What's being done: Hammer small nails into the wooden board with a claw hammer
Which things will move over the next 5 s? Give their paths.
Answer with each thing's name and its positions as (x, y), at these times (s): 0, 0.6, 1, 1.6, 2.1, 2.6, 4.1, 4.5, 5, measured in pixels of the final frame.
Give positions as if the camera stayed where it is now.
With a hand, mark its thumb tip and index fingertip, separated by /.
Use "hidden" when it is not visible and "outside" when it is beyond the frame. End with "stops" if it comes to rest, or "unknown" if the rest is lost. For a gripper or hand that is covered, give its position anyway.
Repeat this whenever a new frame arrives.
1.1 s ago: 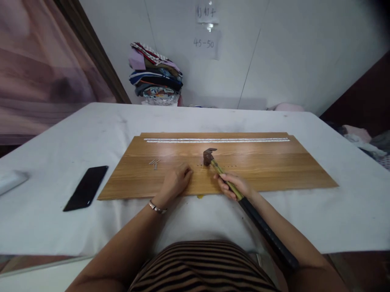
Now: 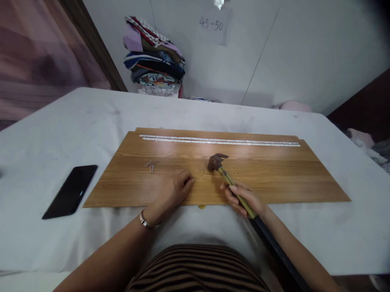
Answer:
left hand: (192, 179)/(190, 184) (192, 180)/(190, 184) (201, 175)/(203, 177) (208, 171)/(207, 177) (209, 170)/(206, 174) (208, 169)/(208, 174) (194, 172)/(195, 168) (185, 177)/(185, 180) (186, 176)/(186, 179)
right hand: (230, 186)/(222, 189) (235, 183)/(226, 187) (237, 181)/(228, 183) (237, 181)/(228, 185) (236, 182)/(228, 185) (235, 181)/(227, 184) (234, 184)/(226, 187) (230, 188)/(222, 190) (230, 188)/(222, 190)

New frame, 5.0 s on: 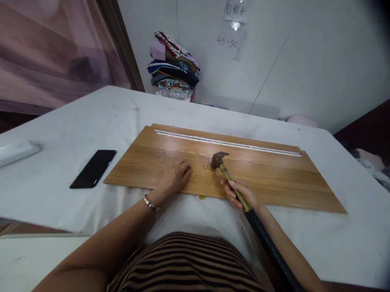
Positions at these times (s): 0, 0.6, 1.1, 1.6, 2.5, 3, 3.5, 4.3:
claw hammer with yellow and black handle: (247, 210) (248, 209) (249, 206) (247, 203) (249, 201) stops
small metal nail: hidden hidden hidden hidden (167, 156) (187, 160) (211, 165) (220, 161)
left hand: (190, 170)/(190, 172) (189, 170)/(187, 173) (190, 169)/(187, 175) (162, 157)/(163, 158) (161, 153)/(163, 156) (170, 155)/(170, 158) (203, 163)/(208, 161) (216, 162)/(219, 161)
right hand: (229, 181)/(222, 185) (230, 181)/(223, 184) (232, 178)/(225, 181) (234, 177)/(226, 180) (235, 175)/(228, 178) stops

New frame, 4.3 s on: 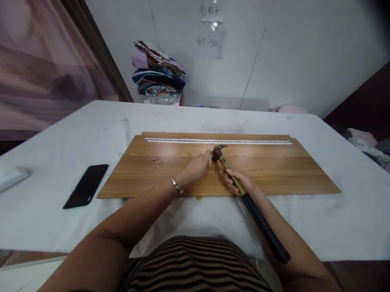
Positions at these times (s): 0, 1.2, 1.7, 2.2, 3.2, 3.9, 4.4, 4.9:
claw hammer with yellow and black handle: (244, 194) (248, 199) (248, 203) (249, 205) (247, 204) stops
small metal nail: (210, 160) (210, 167) hidden hidden (209, 168) stops
left hand: (210, 161)/(212, 160) (209, 167)/(211, 169) unknown
right hand: (226, 170)/(222, 173) (229, 173)/(224, 176) (226, 176)/(221, 180) (227, 177)/(221, 180) (226, 177)/(221, 180) (224, 178)/(220, 181) stops

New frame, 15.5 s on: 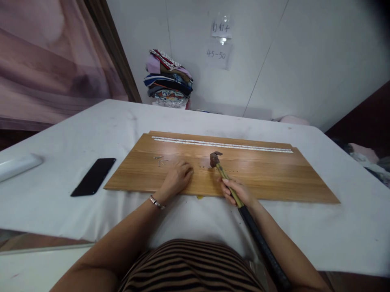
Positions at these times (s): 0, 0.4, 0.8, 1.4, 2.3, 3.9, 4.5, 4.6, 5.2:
claw hammer with yellow and black handle: (241, 206) (240, 205) (240, 205) (240, 206) (241, 206) (240, 198) (208, 169) (183, 173) (174, 192)
left hand: (192, 170)/(193, 173) (192, 170)/(193, 172) (191, 170)/(193, 172) (191, 171)/(193, 173) (191, 170)/(193, 172) (240, 164)/(237, 173) (224, 134)/(224, 145) (209, 137)/(208, 149) (205, 161)/(204, 172)
right hand: (222, 180)/(219, 182) (221, 180)/(218, 182) (221, 180)/(218, 182) (221, 180)/(219, 183) (221, 180)/(219, 183) (238, 165)/(231, 182) (246, 162)/(240, 163) (246, 162)/(242, 164) (243, 165)/(242, 164)

